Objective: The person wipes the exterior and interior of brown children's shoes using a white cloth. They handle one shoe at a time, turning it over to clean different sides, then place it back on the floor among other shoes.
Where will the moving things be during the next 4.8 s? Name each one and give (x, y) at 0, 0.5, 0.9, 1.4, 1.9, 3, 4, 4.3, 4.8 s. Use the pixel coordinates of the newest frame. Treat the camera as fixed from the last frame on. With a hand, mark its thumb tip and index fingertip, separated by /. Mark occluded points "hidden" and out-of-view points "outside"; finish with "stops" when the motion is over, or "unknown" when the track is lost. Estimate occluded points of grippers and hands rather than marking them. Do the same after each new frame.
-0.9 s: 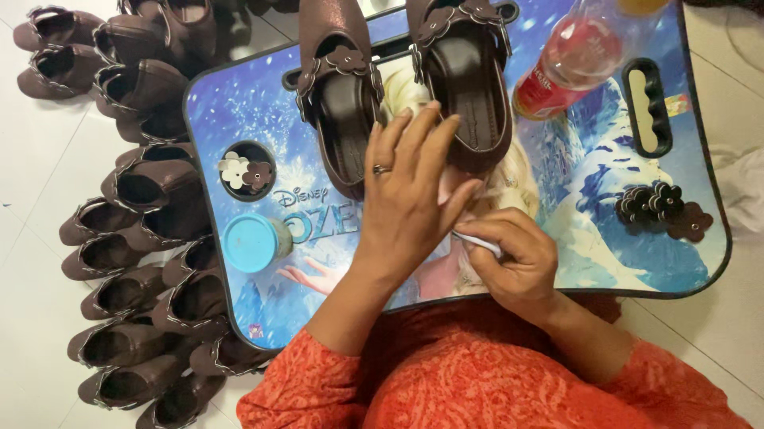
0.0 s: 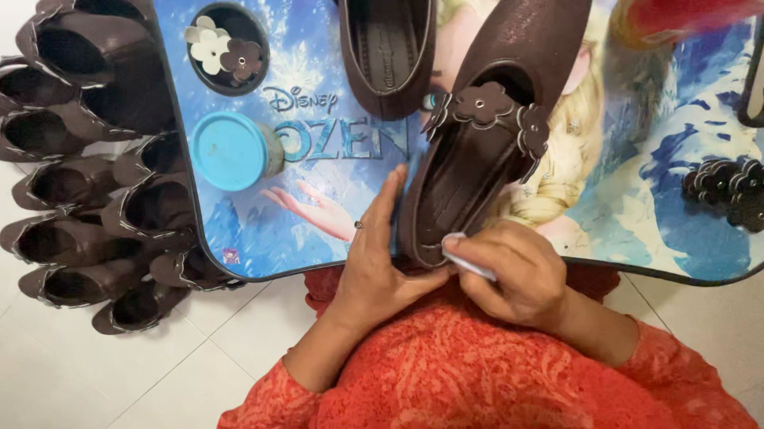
brown shoe with flower strap: (492, 119) (476, 127) (476, 127) (475, 125) (469, 137) (468, 160) (443, 203) (451, 216) (459, 254)
small white cloth: (468, 257) (475, 269) (398, 216) (401, 276) (501, 155) (482, 209) (562, 153) (595, 143) (615, 186)
left hand: (455, 268)/(389, 177) (451, 268)/(366, 177) (446, 268)/(357, 177) (432, 267)/(393, 192) (444, 269)/(404, 199) (373, 247)/(390, 180) (367, 300)/(367, 235) (360, 305)/(386, 283) (380, 333)/(412, 322)
right hand: (472, 245)/(466, 224) (473, 264)/(460, 246) (414, 227)/(392, 208) (424, 279)/(400, 263) (487, 173)/(499, 158) (491, 212)/(494, 202) (576, 151)/(581, 138) (609, 123)/(611, 106) (599, 193)/(615, 162)

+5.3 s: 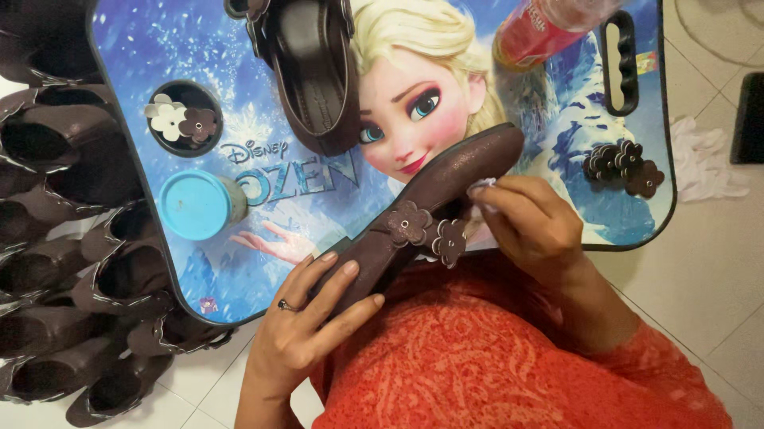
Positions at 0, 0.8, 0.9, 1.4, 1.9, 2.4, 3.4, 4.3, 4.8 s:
brown shoe with flower strap: (412, 224) (431, 158) (450, 133) outside outside outside outside hidden hidden
brown shoe with flower strap: (308, 57) (308, 57) (308, 57) (308, 57) (308, 57) outside outside hidden hidden
small white cloth: (482, 188) (502, 178) (509, 178) (516, 159) (489, 135) (379, 94) hidden (289, 161) hidden
left hand: (350, 317)/(377, 295) (416, 277)/(376, 232) (442, 253)/(396, 204) (493, 48)/outside (457, 53)/(394, 20) (338, 82)/(304, 29) outside/(323, 21) unknown
right hand: (494, 194)/(496, 185) (503, 184)/(503, 171) (506, 181)/(508, 170) (515, 166)/(517, 154) (490, 144)/(490, 131) (391, 113)/(381, 92) (408, 95)/(379, 68) (313, 160)/(293, 153) (198, 206)/(145, 147)

